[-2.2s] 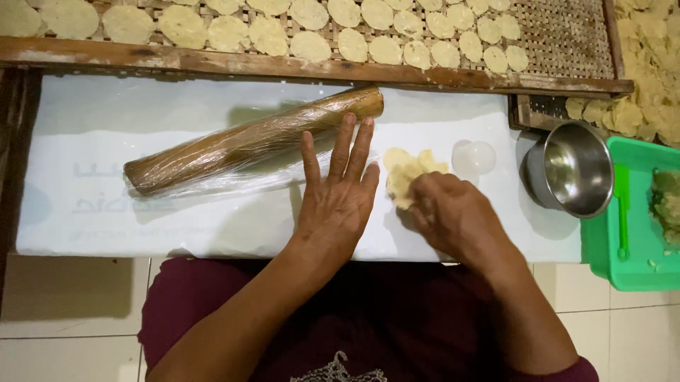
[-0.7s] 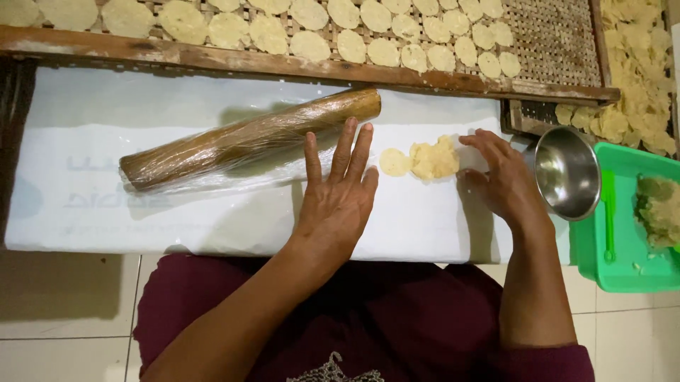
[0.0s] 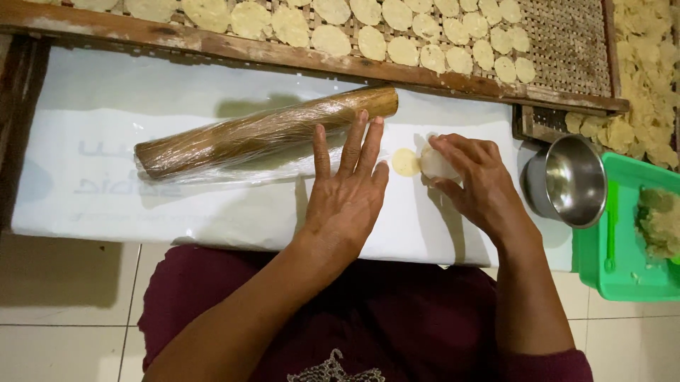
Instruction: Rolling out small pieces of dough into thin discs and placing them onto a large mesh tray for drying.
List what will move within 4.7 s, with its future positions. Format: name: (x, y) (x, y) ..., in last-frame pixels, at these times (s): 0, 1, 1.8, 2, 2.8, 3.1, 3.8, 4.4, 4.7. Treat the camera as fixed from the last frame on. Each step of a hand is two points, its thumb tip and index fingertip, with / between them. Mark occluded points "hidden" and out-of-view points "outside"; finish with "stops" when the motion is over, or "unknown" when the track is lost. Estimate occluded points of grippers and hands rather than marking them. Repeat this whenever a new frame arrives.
small translucent plastic cup: (438, 162) (451, 160) hidden hidden (476, 191) stops
thin round dough disc: (405, 162) (405, 162) (409, 156) (414, 154) (537, 93) (549, 47) (532, 34) (536, 37) (544, 31)
left hand: (361, 190)/(368, 175) (346, 190)/(360, 177) (353, 196)/(372, 166) (346, 195)/(373, 163) (362, 173)/(386, 142) (365, 162)/(390, 128) (362, 160)/(387, 128) (354, 162)/(384, 128) (362, 153)/(389, 120)
right hand: (434, 187)/(430, 140) (448, 179)/(449, 136) (420, 170)/(414, 150) (424, 162)/(419, 150) (561, 96)/(557, 84) (565, 49)/(561, 40) (549, 38)/(549, 28) (550, 53)/(543, 27) (558, 34)/(554, 26)

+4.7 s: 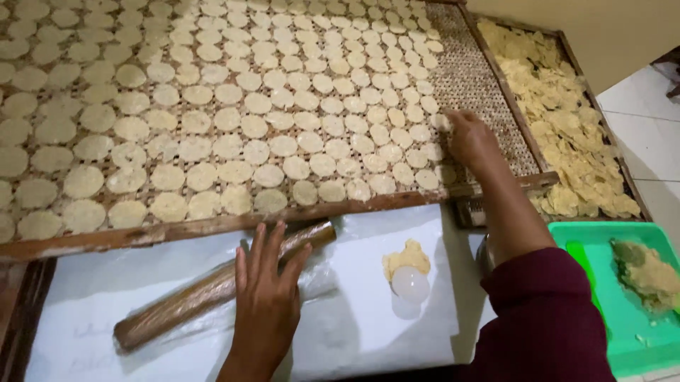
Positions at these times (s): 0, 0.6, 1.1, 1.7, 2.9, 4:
plastic-wrapped wooden rolling pin: (229, 282) (236, 290) (245, 273) (255, 285) (316, 331) (320, 313)
small translucent plastic cup: (410, 284) (418, 292) hidden hidden (464, 312) (464, 312)
small lump of yellow dough: (407, 261) (407, 261) (407, 261) (398, 293) (357, 331) (357, 331)
left hand: (291, 283)/(305, 248) (298, 300)/(313, 273) (256, 292)/(247, 257) (268, 315)/(251, 278) (337, 339)/(315, 316) (324, 297)/(314, 255)
right hand: (451, 123)/(449, 114) (416, 311)/(412, 274) (438, 267)/(439, 241) (406, 301)/(407, 254) (370, 334)/(367, 296) (371, 276)/(367, 239)

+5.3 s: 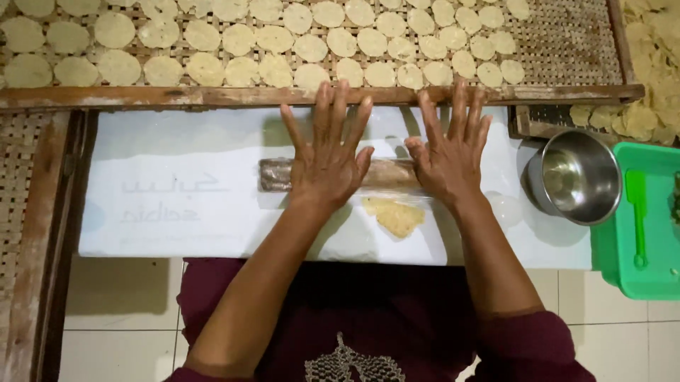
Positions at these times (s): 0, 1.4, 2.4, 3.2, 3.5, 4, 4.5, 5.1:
plastic-wrapped wooden rolling pin: (356, 175) (357, 216) (359, 175) (355, 211) (364, 215) (274, 176) (256, 178) (250, 184)
small translucent plastic cup: (503, 210) (503, 210) (503, 210) (503, 210) (503, 210) (493, 218) (373, 196) (368, 196)
left hand: (373, 148)/(363, 96) (373, 205)/(365, 160) (334, 118)/(365, 78) (365, 205)/(352, 164) (355, 231)/(361, 185) (275, 194)/(255, 152) (281, 186)/(249, 135) (298, 153)/(292, 95)
right hand: (408, 140)/(424, 95) (421, 194)/(412, 159) (409, 126)/(420, 81) (422, 199)/(448, 153) (440, 200)/(444, 159) (490, 230)/(482, 194) (388, 209)/(364, 179) (376, 209)/(365, 176)

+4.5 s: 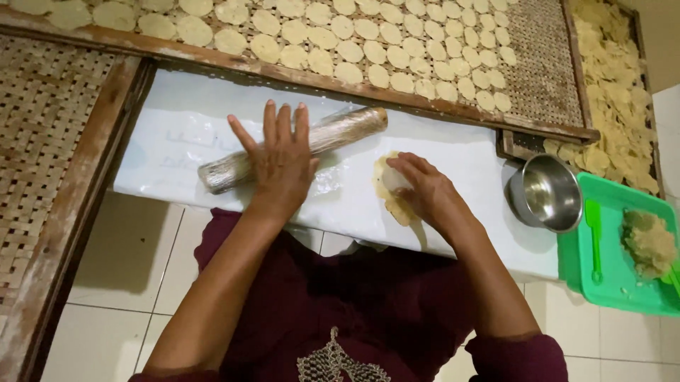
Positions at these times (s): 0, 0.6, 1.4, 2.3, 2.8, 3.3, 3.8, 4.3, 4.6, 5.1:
small translucent plastic cup: (396, 177) (393, 180) (397, 180) (401, 179) (423, 166) (467, 178) stops
left hand: (312, 161)/(301, 108) (334, 134)/(345, 81) (306, 129)/(328, 90) (306, 138)/(326, 101) (315, 139)/(328, 105) (325, 156)/(339, 113) (327, 157)/(340, 115) (331, 164)/(341, 118) (332, 168)/(343, 122) (329, 165)/(348, 127)
right hand: (403, 194)/(388, 164) (392, 193)/(385, 164) (402, 195)/(391, 166) (410, 195)/(392, 165) (426, 185)/(416, 150) (411, 186)/(412, 176) (395, 184)/(392, 164) (415, 173)/(407, 155) (407, 177)/(393, 170) (432, 166)/(419, 157)

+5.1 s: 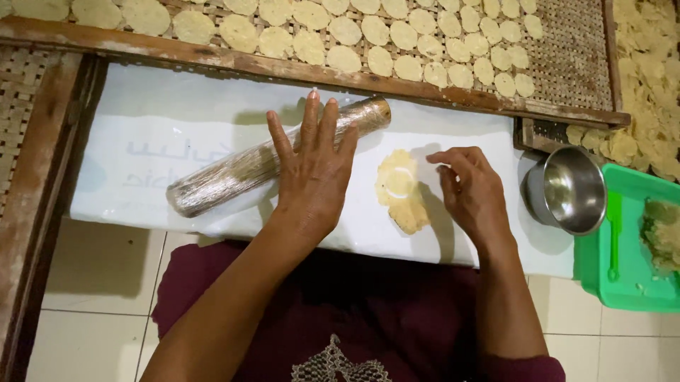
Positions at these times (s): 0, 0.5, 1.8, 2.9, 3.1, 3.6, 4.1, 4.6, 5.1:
thin round dough disc: (399, 181) (398, 183) (412, 187) (545, 114) (554, 81) (534, 57) (535, 63) (530, 48) (556, 55)
left hand: (326, 172)/(348, 128) (331, 174)/(353, 131) (383, 183)/(395, 170) (374, 187)/(389, 174) (370, 189)/(397, 168) (384, 184)/(397, 166) (376, 185)/(396, 165) (378, 188)/(397, 166) (371, 171)/(378, 160)
right hand: (444, 173)/(430, 162) (421, 187)/(411, 180) (430, 197)/(426, 175) (558, 122)/(556, 103) (569, 85)/(569, 68) (549, 65)/(547, 48) (541, 71)/(547, 51) (531, 85)/(535, 56) (516, 115)/(483, 96)

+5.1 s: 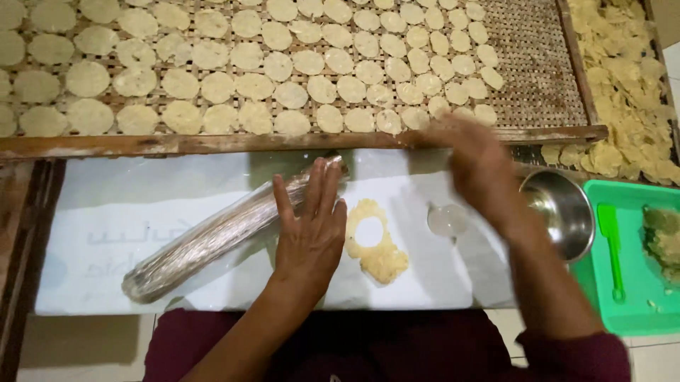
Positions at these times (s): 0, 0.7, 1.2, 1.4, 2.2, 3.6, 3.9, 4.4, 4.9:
plastic-wrapped wooden rolling pin: (237, 227) (237, 227) (237, 227) (237, 227) (237, 227) (342, 250) (342, 248) (348, 212) (341, 232)
small lump of yellow dough: (378, 251) (379, 249) (382, 247) (384, 248) (390, 244) (379, 250) stops
left hand: (327, 224)/(332, 212) (334, 248)/(338, 227) (353, 253)/(371, 239) (356, 254)/(386, 237) (373, 251)/(384, 241) (358, 246)/(346, 219) (354, 229)/(362, 185) (345, 159)/(349, 117) (344, 204)/(346, 157)
right hand: (464, 145)/(424, 133) (411, 248)/(391, 246) (399, 243)/(402, 235) (410, 240)/(404, 229) (446, 224)/(435, 211) (399, 275)/(398, 236) (394, 244)/(392, 202) (390, 176)/(395, 133) (396, 208)/(397, 168)

